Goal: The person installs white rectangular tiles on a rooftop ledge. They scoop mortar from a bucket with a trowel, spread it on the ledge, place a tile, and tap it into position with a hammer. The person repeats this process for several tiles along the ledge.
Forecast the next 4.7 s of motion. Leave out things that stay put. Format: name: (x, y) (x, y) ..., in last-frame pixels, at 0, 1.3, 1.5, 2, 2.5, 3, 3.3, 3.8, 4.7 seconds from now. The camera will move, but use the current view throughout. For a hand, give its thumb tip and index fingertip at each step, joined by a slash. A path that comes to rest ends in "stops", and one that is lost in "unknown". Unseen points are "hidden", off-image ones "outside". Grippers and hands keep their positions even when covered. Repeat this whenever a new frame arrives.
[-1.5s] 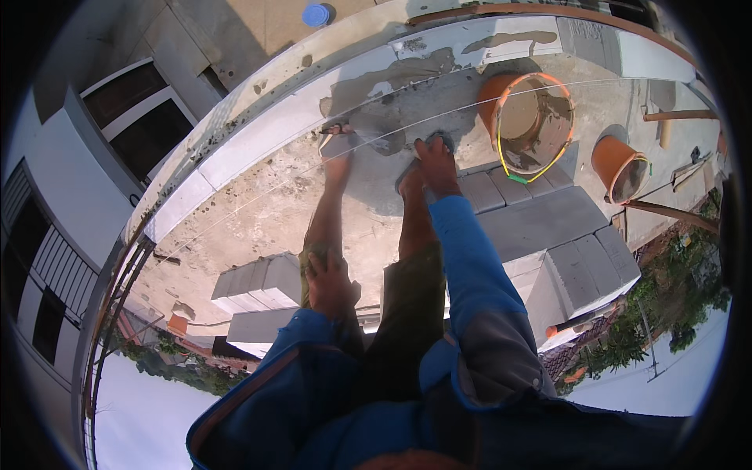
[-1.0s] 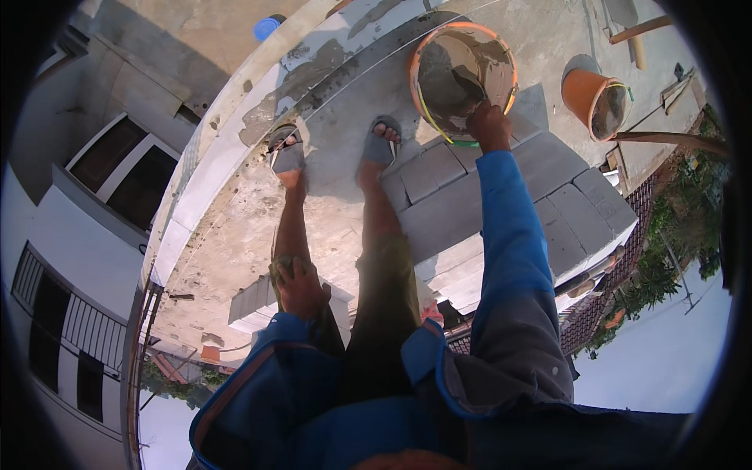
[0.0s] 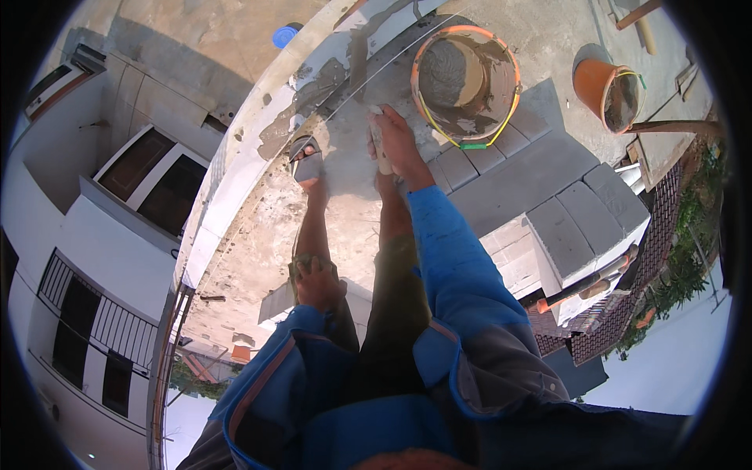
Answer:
mortar trowel: (367, 92) (442, 105) (456, 91) (453, 95) (477, 27) (517, 41) (501, 97) (436, 86) (436, 86)
hammer with orange and black handle: (573, 291) (573, 291) (573, 291) (573, 291) (573, 291) (573, 291) (573, 291) (573, 291) (594, 264)
white rectangular block: (560, 244) (560, 244) (560, 244) (560, 244) (560, 244) (560, 244) (560, 244) (560, 244) (564, 280)
left hand: (340, 284)/(326, 266) (341, 278)/(326, 262) (344, 273)/(328, 257) (350, 269)/(331, 253) (371, 267)/(350, 255) (369, 265)/(350, 251) (365, 263)/(347, 248) (308, 248)/(294, 228) (592, 232)/(579, 205)
right hand: (370, 117)/(365, 118) (447, 137)/(459, 122) (453, 110)/(462, 103) (469, 131)/(472, 118) (505, 54)/(490, 50) (554, 59)/(546, 67) (529, 129)/(529, 116) (398, 134)/(412, 121) (594, 264)/(600, 262)

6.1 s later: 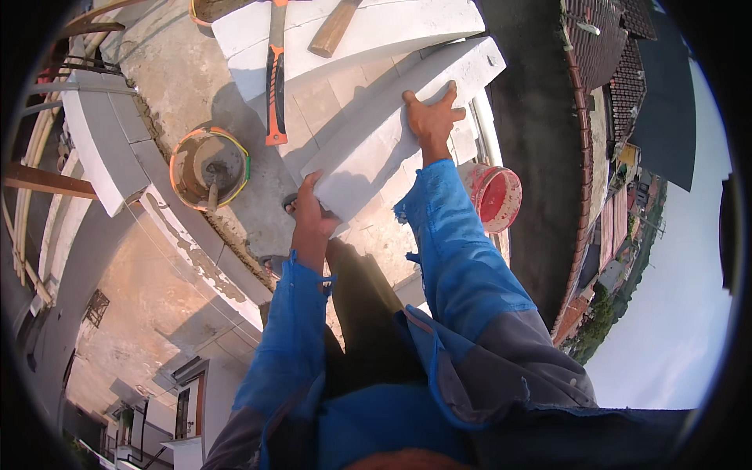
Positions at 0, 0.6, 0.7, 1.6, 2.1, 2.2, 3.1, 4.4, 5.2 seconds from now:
white rectangular block: (394, 132) (369, 258) (376, 247) (420, 209) (522, 216) (517, 210) (506, 208) (554, 213) (379, 367)
left hand: (317, 171)/(336, 169) (332, 403)/(249, 358) (337, 362)/(251, 338) (470, 297)/(527, 222) (559, 311)/(580, 231) (542, 290)/(543, 210) (407, 125)/(412, 130) (548, 251)/(552, 189) (401, 388)/(358, 384)
right hand: (405, 95)/(455, 87) (421, 172)/(439, 157) (433, 150)/(440, 145) (456, 111)/(431, 116) (611, 213)/(588, 196) (612, 213)/(592, 197) (612, 222)/(592, 210) (520, 198)/(479, 180) (510, 141)/(479, 141)

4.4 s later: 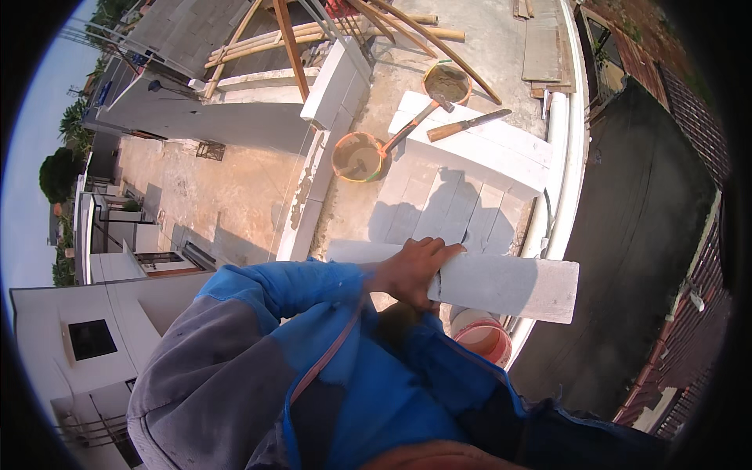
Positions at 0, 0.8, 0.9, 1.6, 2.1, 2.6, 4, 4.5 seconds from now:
white rectangular block: (458, 280) (293, 297) (289, 295) (231, 249) (269, 179) (294, 160) (303, 158) (301, 156)
left hand: (435, 303)/(460, 248) (282, 327)/(275, 288) (282, 322)/(273, 286) (228, 276)/(212, 251) (267, 203)/(254, 184) (290, 181)/(278, 164) (302, 179)/(287, 163) (299, 168)/(287, 160)
right hand: (457, 277)/(446, 254) (497, 268)/(485, 264) (487, 300)/(503, 299) (416, 286)/(426, 283) (415, 293)/(428, 289) (379, 293)/(393, 299) (360, 281)/(370, 288) (365, 222)/(376, 221)

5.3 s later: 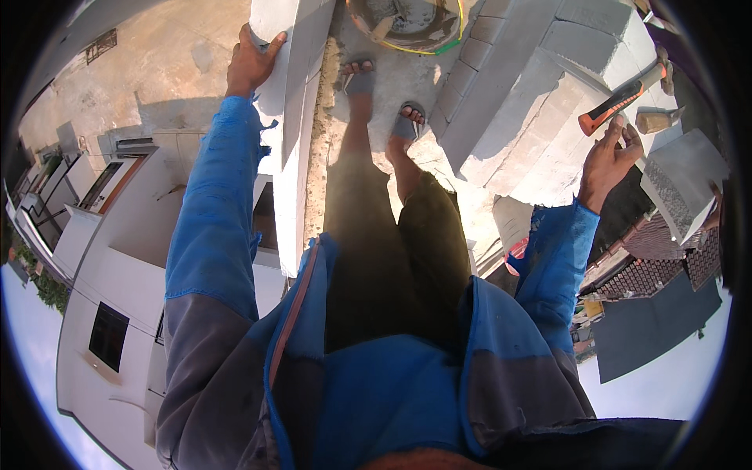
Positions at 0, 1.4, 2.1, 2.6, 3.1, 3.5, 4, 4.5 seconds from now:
hammer with orange and black handle: (625, 96) (231, 170) (299, 228) (307, 251) (305, 230) (306, 214) (352, 69) (332, 30)
white rectangular block: (280, 47) (267, 105) (277, 118) (273, 113) (282, 104) (283, 71) (280, 48) (279, 45)
left hand: (282, 37)/(245, 27) (283, 28)/(253, 20) (289, 27)/(277, 11) (294, 37)/(292, 19) (298, 27)/(290, 14) (295, 31)/(262, 18) (271, 88)/(252, 87) (267, 91)/(248, 90)
right hand: (614, 116)/(621, 130) (223, 169)/(234, 161) (339, 254)/(338, 236) (325, 252)/(326, 246) (326, 232)/(324, 226) (327, 230)/(329, 216) (354, 131)/(356, 104) (341, 84)/(350, 80)

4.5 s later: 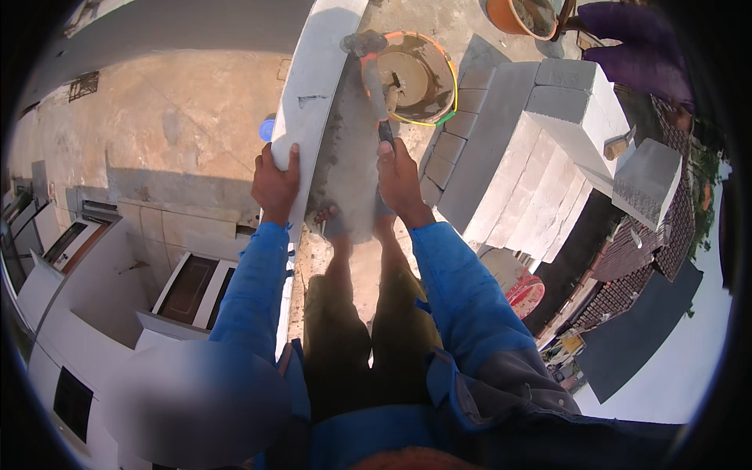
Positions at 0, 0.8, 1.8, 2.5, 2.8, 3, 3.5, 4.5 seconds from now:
hammer with orange and black handle: (376, 92) (315, 244) (368, 80) (401, 64) (387, 39) (413, 84) (326, 279) (433, 111)
white rectangular block: (311, 100) (305, 127) (313, 102) (315, 97) (318, 96) (314, 98) (300, 157) (315, 101)
left hand: (296, 147)/(271, 144) (299, 142)/(271, 143) (339, 52)/(306, 36) (342, 54)/(305, 37) (346, 48)/(309, 31) (334, 64)/(293, 45) (294, 196)/(270, 175) (311, 93)/(290, 80)
right hand: (380, 145)/(380, 144) (340, 258)/(337, 247) (363, 93)/(351, 101) (391, 104)/(399, 98) (400, 81)/(413, 68) (414, 143)/(423, 130) (358, 291)/(358, 278) (429, 128)/(422, 129)

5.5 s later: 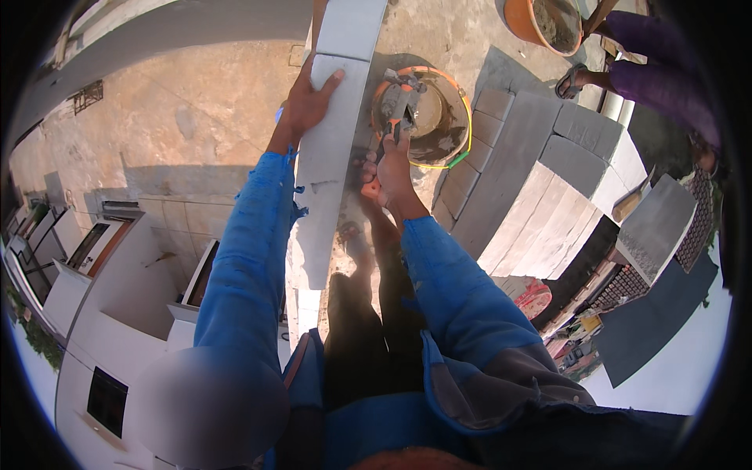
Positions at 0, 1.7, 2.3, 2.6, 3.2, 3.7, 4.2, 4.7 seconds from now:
hammer with orange and black handle: (394, 117) (412, 147) (343, 249) (343, 261) (385, 253) (492, 239) (537, 241) (525, 260)
white rectangular block: (324, 170) (336, 162) (318, 239) (314, 242) (312, 276) stops
left hand: (342, 71)/(327, 51) (337, 190)/(305, 159) (316, 266)/(296, 242) (315, 263)/(296, 240) (330, 281)/(302, 279) (361, 310)/(334, 310) (397, 329)/(393, 324) (438, 155)/(415, 154)
right hand: (388, 136)/(390, 128) (430, 200)/(437, 176) (369, 268)/(379, 255) (366, 275)/(375, 265) (397, 262)/(401, 257) (501, 258)/(508, 257) (535, 259)/(543, 256) (466, 310)/(466, 299)

